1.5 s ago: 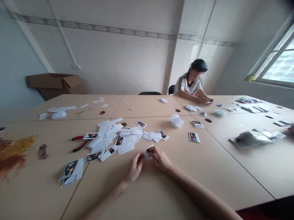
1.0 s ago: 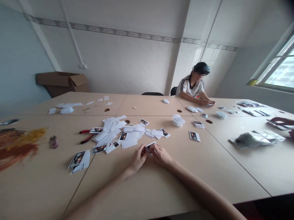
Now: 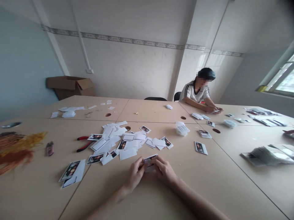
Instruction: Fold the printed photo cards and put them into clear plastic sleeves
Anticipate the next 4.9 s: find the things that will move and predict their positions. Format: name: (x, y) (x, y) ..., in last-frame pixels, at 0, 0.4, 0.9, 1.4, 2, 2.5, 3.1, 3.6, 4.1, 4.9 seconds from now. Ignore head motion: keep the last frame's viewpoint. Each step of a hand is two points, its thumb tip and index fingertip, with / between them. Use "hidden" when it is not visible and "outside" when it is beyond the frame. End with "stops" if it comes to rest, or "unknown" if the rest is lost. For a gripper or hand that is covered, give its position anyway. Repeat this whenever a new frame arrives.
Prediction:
printed photo sticker: (150, 160) (150, 159) (155, 155) (154, 154) (156, 153) (158, 153) (161, 151) (170, 141) (162, 147) (151, 153)
white sticker backing sheet: (150, 163) (149, 162) (150, 160) (150, 160) (150, 160) (150, 160) (150, 160) (150, 159) (133, 146) (128, 152)
left hand: (149, 163)/(147, 166) (148, 162)/(147, 164) (148, 161)/(146, 163) (147, 161)/(146, 160) (147, 161)/(146, 159) (147, 161)/(145, 163) (147, 161)/(145, 163) (146, 161)/(145, 160) (129, 148)/(129, 143) (144, 164)/(146, 155)
right hand: (155, 165)/(150, 166) (157, 161)/(152, 163) (158, 159)/(153, 160) (160, 156)/(156, 158) (163, 155)/(159, 155) (166, 154)/(161, 154) (167, 153)/(163, 153) (174, 147)/(171, 143) (167, 153)/(163, 151) (156, 168)/(150, 155)

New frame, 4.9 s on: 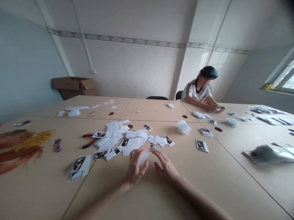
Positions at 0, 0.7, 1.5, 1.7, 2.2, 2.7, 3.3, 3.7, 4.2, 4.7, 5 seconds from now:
printed photo sticker: (152, 149) (156, 147) (148, 153) (148, 154) (148, 156) (146, 158) (147, 158) (148, 158) (147, 157) (144, 153) (144, 154)
small clear plastic case: (184, 126) (184, 126) (184, 126) (184, 126) (184, 126) (184, 126) (182, 127) (183, 128) (166, 153) (158, 164) (154, 168)
left hand: (145, 159)/(147, 151) (140, 159)/(147, 153) (145, 155)/(149, 150) (143, 154)/(149, 151) (144, 153)/(150, 151) (145, 160)/(149, 153) (147, 165)/(151, 156) (147, 164)/(151, 156) (148, 162)/(151, 154) (147, 157)/(148, 148) (151, 163)/(148, 148)
right hand: (157, 164)/(151, 151) (160, 160)/(155, 149) (156, 165)/(148, 160) (155, 166)/(148, 160) (152, 169)/(145, 165) (151, 176)/(145, 171) (180, 132)/(187, 125) (186, 130)/(186, 126) (172, 147)/(159, 144) (158, 174)/(154, 151) (157, 180)/(151, 154)

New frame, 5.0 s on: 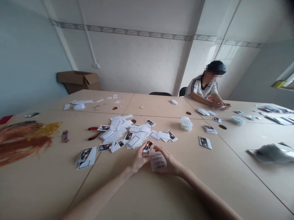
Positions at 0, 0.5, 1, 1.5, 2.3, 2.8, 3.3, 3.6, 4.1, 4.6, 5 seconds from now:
printed photo sticker: (147, 147) (146, 147) (154, 160) (155, 160) (164, 147) (173, 144) (176, 140) (172, 143) (172, 148) (173, 149) (173, 146)
small clear plastic case: (158, 161) (157, 154) (165, 182) (163, 186) (161, 187) (159, 161) (154, 154) (154, 156) (154, 157) (153, 155) (151, 153)
left hand: (154, 156)/(151, 142) (153, 155)/(148, 139) (161, 177)/(164, 153) (159, 181)/(165, 153) (157, 179)/(163, 150) (153, 159)/(152, 144) (148, 152)/(148, 144) (149, 153)/(150, 147) (150, 153)/(150, 148) (149, 152)/(148, 148) (146, 151)/(145, 147)
right hand: (159, 172)/(155, 147) (163, 157)/(159, 145) (160, 162)/(153, 156) (159, 165)/(154, 162) (167, 148)/(165, 146) (176, 142)/(171, 142) (176, 141)/(173, 141) (174, 143)/(170, 140) (174, 146)/(172, 143) (172, 145)/(172, 146) (173, 142)/(172, 145)

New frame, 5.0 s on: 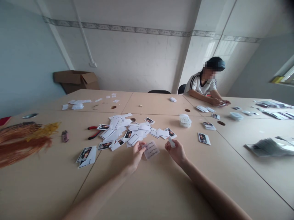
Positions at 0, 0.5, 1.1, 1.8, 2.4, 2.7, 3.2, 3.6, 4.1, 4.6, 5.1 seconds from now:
printed photo sticker: (172, 143) (171, 143) (166, 147) (161, 153) stops
small clear plastic case: (151, 150) (151, 150) (153, 150) (155, 155) (158, 157) (158, 157) (157, 157) (158, 157) (159, 159) stops
left hand: (146, 148)/(144, 145) (147, 149)/(148, 145) (152, 152)/(151, 143) (156, 159)/(155, 145) (157, 161)/(157, 148) (157, 162)/(157, 147) (158, 161)/(157, 148) (159, 162)/(158, 148) (160, 164)/(159, 150) stops
right hand: (172, 139)/(171, 142) (171, 138)/(171, 143) (162, 150)/(167, 150) (159, 157)/(156, 152) (159, 158)/(157, 151) (159, 156)/(158, 148) (158, 156)/(157, 149) stops

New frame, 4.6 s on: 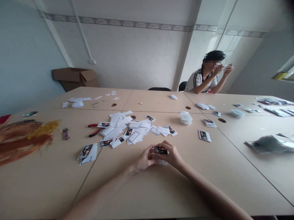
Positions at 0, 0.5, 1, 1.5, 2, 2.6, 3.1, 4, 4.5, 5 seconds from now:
left hand: (160, 161)/(160, 147) (160, 160)/(160, 147) (161, 161)/(160, 147) (161, 161)/(161, 148) (161, 161)/(161, 149) (161, 160)/(161, 148) (158, 154)/(160, 148) (156, 149)/(158, 150) stops

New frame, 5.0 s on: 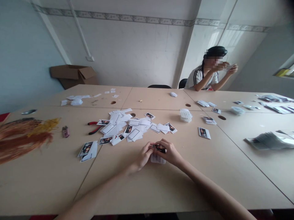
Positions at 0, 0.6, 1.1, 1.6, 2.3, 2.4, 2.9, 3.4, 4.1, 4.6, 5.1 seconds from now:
left hand: (155, 148)/(158, 146) (151, 143)/(153, 146) (149, 143)/(152, 145) (149, 143)/(152, 144) (149, 143)/(152, 145) (149, 143)/(152, 145) (149, 144)/(152, 145) (149, 144)/(152, 144) (149, 144)/(152, 145) (150, 145)/(154, 145) (151, 147)/(154, 146)
right hand: (156, 151)/(154, 146) (157, 147)/(156, 143) (159, 147)/(159, 139) (160, 146)/(159, 140) (162, 147)/(159, 143) (162, 147)/(159, 143) (162, 145)/(159, 142) (161, 145)/(159, 142) (160, 144)/(158, 142) (160, 145)/(162, 141) (159, 144)/(162, 141)

